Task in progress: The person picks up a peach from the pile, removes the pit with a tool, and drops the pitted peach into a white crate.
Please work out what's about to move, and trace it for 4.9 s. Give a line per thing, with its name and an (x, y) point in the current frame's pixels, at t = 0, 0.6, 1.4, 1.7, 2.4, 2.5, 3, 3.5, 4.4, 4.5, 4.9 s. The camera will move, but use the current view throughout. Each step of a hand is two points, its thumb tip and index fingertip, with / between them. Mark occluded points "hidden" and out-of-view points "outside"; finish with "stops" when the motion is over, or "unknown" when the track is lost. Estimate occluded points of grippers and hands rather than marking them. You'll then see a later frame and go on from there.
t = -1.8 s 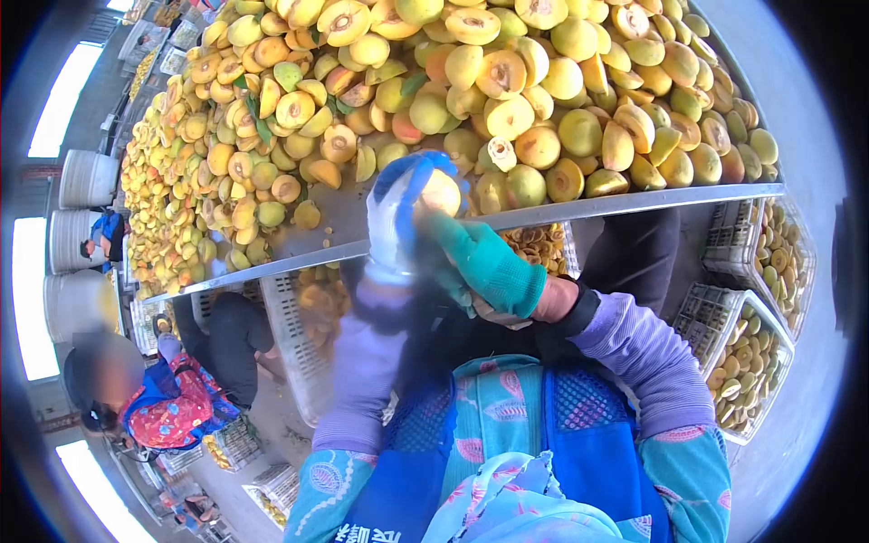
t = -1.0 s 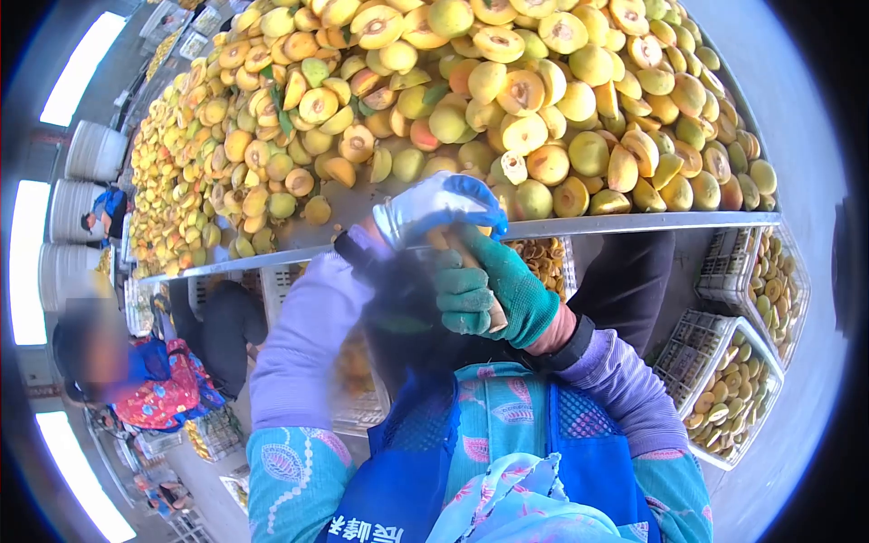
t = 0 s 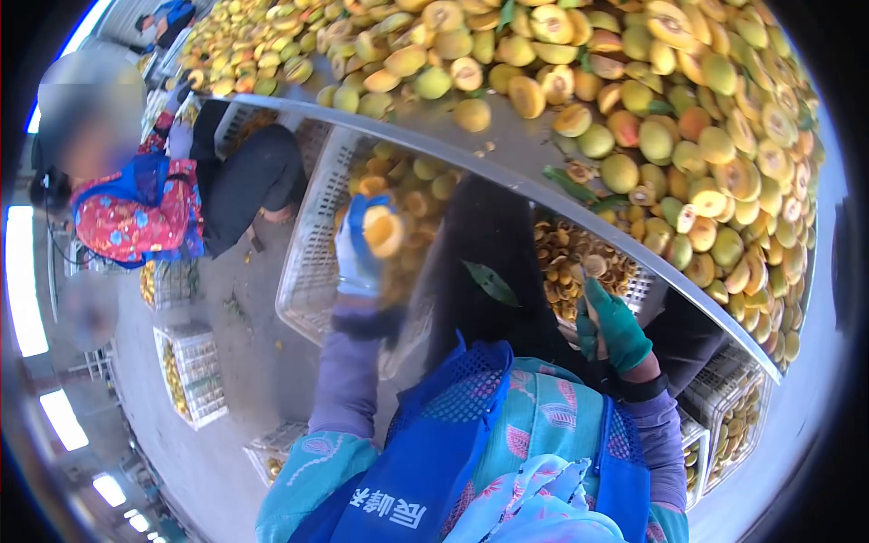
wooden-handled pitting tool: (591, 305) (591, 280) (640, 243) (640, 234) (630, 246) (634, 246) (639, 288) (665, 289) (631, 237) (633, 238) (636, 266)
yellow peach half: (572, 119) (572, 119) (632, 193) (604, 189) (633, 215) (636, 214) (644, 227) (545, 201) hidden hidden hidden
yellow peach half: (472, 115) (472, 115) (472, 115) (472, 115) (472, 115) (472, 115) (472, 115) (472, 115) (617, 212) (621, 213) (631, 216)
left hand: (358, 205)/(382, 204) (368, 208)/(362, 209) (643, 197)/(642, 156) (630, 170)/(630, 158) (659, 224)/(661, 198) (657, 219)/(659, 198) (681, 203)/(668, 228) (592, 199)/(581, 188) (641, 220)/(641, 200) (644, 224)/(649, 202) (650, 199)/(644, 198)
right hand: (595, 280)/(583, 312) (597, 254)/(581, 276) (644, 200)/(631, 209) (630, 247)/(636, 240) (634, 242)/(607, 238) (639, 240)/(606, 242) (653, 243)/(626, 277) (671, 267)/(668, 308) (632, 242)/(618, 246) (634, 243)/(619, 248) (653, 244)/(619, 257)

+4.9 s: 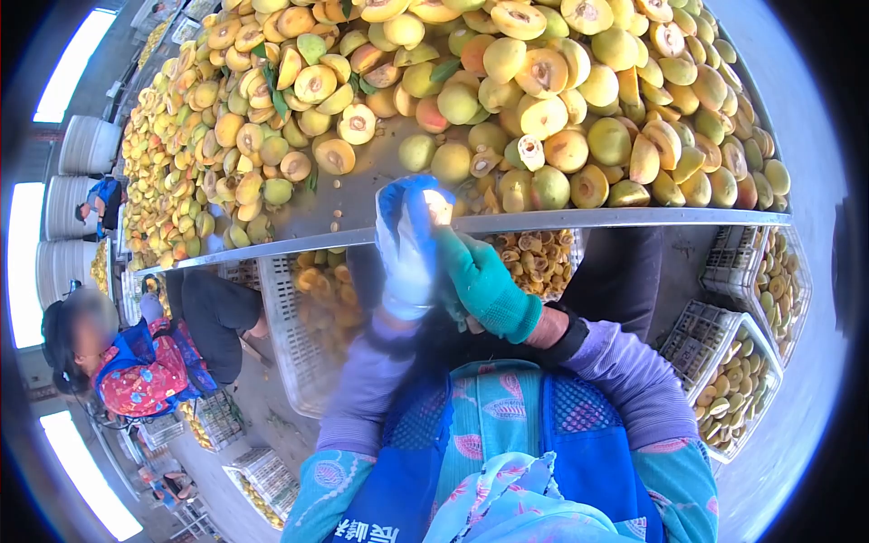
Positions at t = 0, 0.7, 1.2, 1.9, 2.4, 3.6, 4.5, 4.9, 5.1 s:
wooden-handled pitting tool: (448, 258) (452, 274) (473, 279) (440, 233) (442, 249) (479, 290) (433, 225) (444, 247) (456, 278)
yellow peach half: (436, 208) (423, 223) hidden hidden hidden hidden hidden hidden hidden
yellow peach half: (335, 156) (335, 156) (339, 153) (425, 214) (437, 212) hidden hidden hidden hidden
yellow peach half: hidden hidden hidden (322, 149) (322, 149) (314, 124) (417, 204) (439, 213) (446, 209)
left hand: (418, 191)/(428, 188) (396, 195)/(431, 202) (343, 164)/(319, 140) (448, 214)/(428, 190) (438, 187)/(449, 182) (350, 149)/(320, 135) (434, 205)/(422, 185) (443, 188)/(455, 192) (451, 179)/(466, 190)
right hand: (442, 231)/(435, 257) (447, 233)/(439, 281) (465, 263)/(461, 284) (436, 242)/(443, 248) (443, 230)/(425, 270) (463, 259)/(457, 294) (426, 234)/(430, 239) (439, 235)/(429, 264) (451, 221)/(432, 263)

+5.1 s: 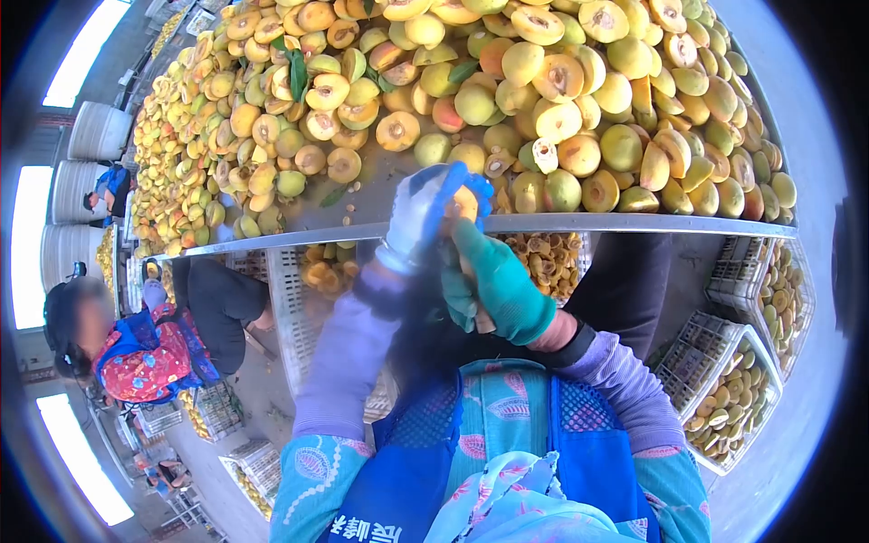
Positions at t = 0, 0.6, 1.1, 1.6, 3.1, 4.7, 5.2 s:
wooden-handled pitting tool: (468, 274) (501, 289) (452, 223) (448, 225) (491, 237) (472, 280) (503, 303)
yellow peach half: (462, 206) (349, 277) hidden hidden hidden hidden hidden
yellow peach half: (344, 166) (344, 166) (366, 170) (437, 200) hidden hidden hidden
yellow peach half: (398, 132) (398, 132) (398, 132) (398, 132) (412, 125) (471, 214) hidden
left hand: (467, 176)/(481, 189) (341, 248)/(352, 240) (382, 166)/(380, 156) (455, 209)/(448, 191) (427, 132)/(393, 118) (486, 197)/(491, 198) (324, 236)/(319, 222)
right hand: (466, 218)/(445, 258) (498, 254)/(493, 293) (445, 238)/(453, 236) (437, 236)/(451, 236) (482, 226)/(479, 260) (463, 229)/(449, 269) (482, 265)/(479, 302)

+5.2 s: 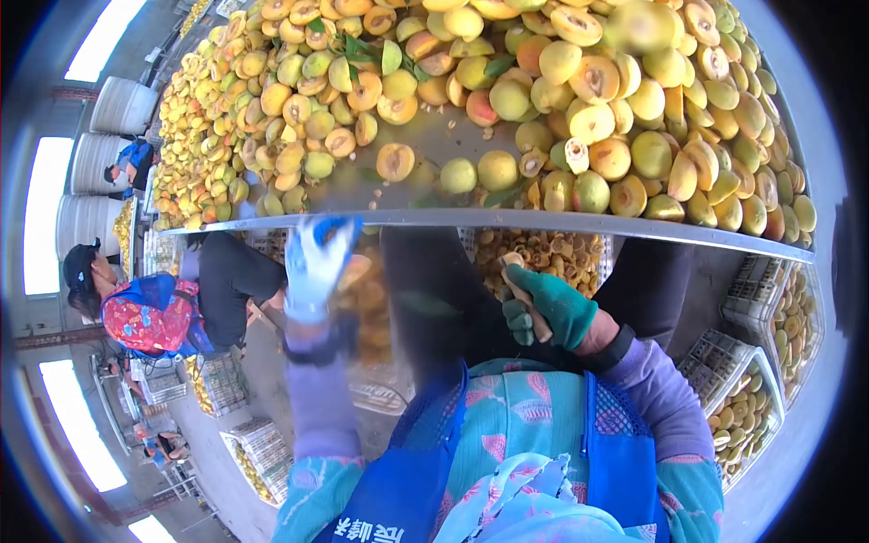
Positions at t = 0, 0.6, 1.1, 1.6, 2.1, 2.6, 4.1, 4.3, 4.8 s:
wooden-handled pitting tool: (525, 299) (473, 213) (484, 223) (506, 262) (523, 294) (544, 243) (498, 231) (501, 269) (493, 293)
yellow peach half: (395, 162) (457, 193) (481, 194) (495, 203) hidden hidden hidden hidden hidden
yellow peach half: (497, 170) (497, 170) (497, 170) (497, 170) (497, 170) (512, 176) (501, 196) (510, 200) (405, 234)
left hand: (349, 218)/(346, 203) (462, 183)/(461, 171) (477, 181)/(476, 170) (490, 172)/(512, 182) (438, 185)/(425, 155) (504, 186)/(522, 153) (494, 178)/(507, 170) (513, 178)/(523, 180) (408, 211)/(417, 200)
right hand: (508, 258)/(502, 296) (467, 221)/(481, 225) (474, 228)/(475, 240) (500, 210)/(493, 244) (515, 248)/(506, 285) (535, 217)/(528, 232) (487, 232)/(483, 248) (505, 221)/(481, 261) (492, 247)/(487, 297)

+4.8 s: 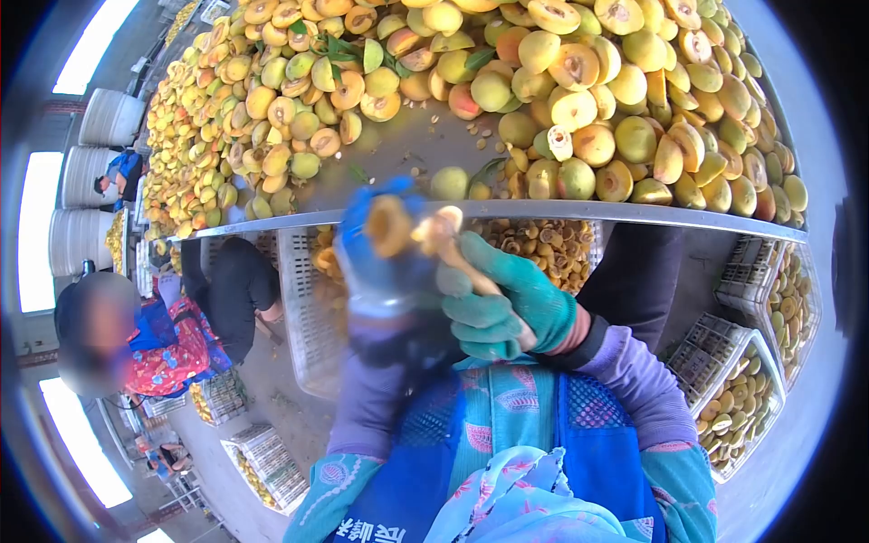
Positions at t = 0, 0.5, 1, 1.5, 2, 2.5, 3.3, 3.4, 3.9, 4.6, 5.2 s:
wooden-handled pitting tool: (479, 281) (522, 250) (472, 216) (478, 221) (485, 213) (489, 208) (488, 210) (487, 208) (503, 239) (509, 280) outside
yellow-green peach half: (449, 183) (446, 173) (456, 194) (472, 193) (480, 184) (482, 184) (484, 182) (482, 184) (500, 174) hidden hidden
left hand: (392, 204)/(401, 194) (456, 157)/(451, 150) (470, 200)/(462, 171) (477, 194)/(470, 164) (486, 180)/(481, 152) (490, 179)/(485, 157) (492, 180)/(487, 160) (493, 181)/(491, 169) (504, 136)/(524, 173) (332, 234)/(325, 220) outside
right hand: (477, 235)/(473, 285) (517, 213)/(501, 240) (463, 228)/(474, 228) (466, 228)/(469, 229) (472, 222)/(472, 227) (480, 215)/(484, 224) (477, 208)/(469, 232) (479, 206)/(469, 233) (493, 185)/(478, 220) (492, 239)/(485, 285) outside

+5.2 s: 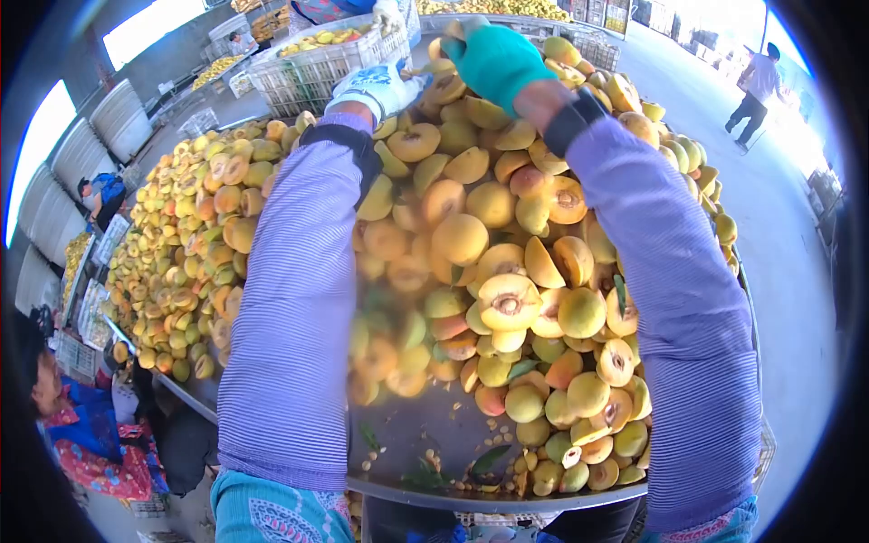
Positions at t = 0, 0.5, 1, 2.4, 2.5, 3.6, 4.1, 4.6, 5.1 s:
wooden-handled pitting tool: (455, 34) (412, 133) (440, 278) (475, 532) (476, 532) outside outside outside outside
yellow peach half: hidden hidden hidden (466, 525) (466, 526) outside hidden hidden hidden
yellow peach half: hidden hidden hidden (355, 485) (355, 485) (355, 485) (355, 485) (408, 525) (441, 531)
left hand: (424, 80)/(403, 76) (391, 144)/(386, 137) (404, 303)/(393, 272) (478, 530)/(473, 505) (479, 530)/(475, 505) (497, 542)/(505, 521) (360, 493)/(332, 480) (421, 526)/(416, 505) (445, 531)/(452, 527)
right hand: (444, 51)/(461, 45) (409, 139)/(428, 129) (427, 303)/(443, 273) (470, 542)/(482, 533) (472, 542)/(482, 533) outside (472, 540)/outside outside outside/(444, 541)

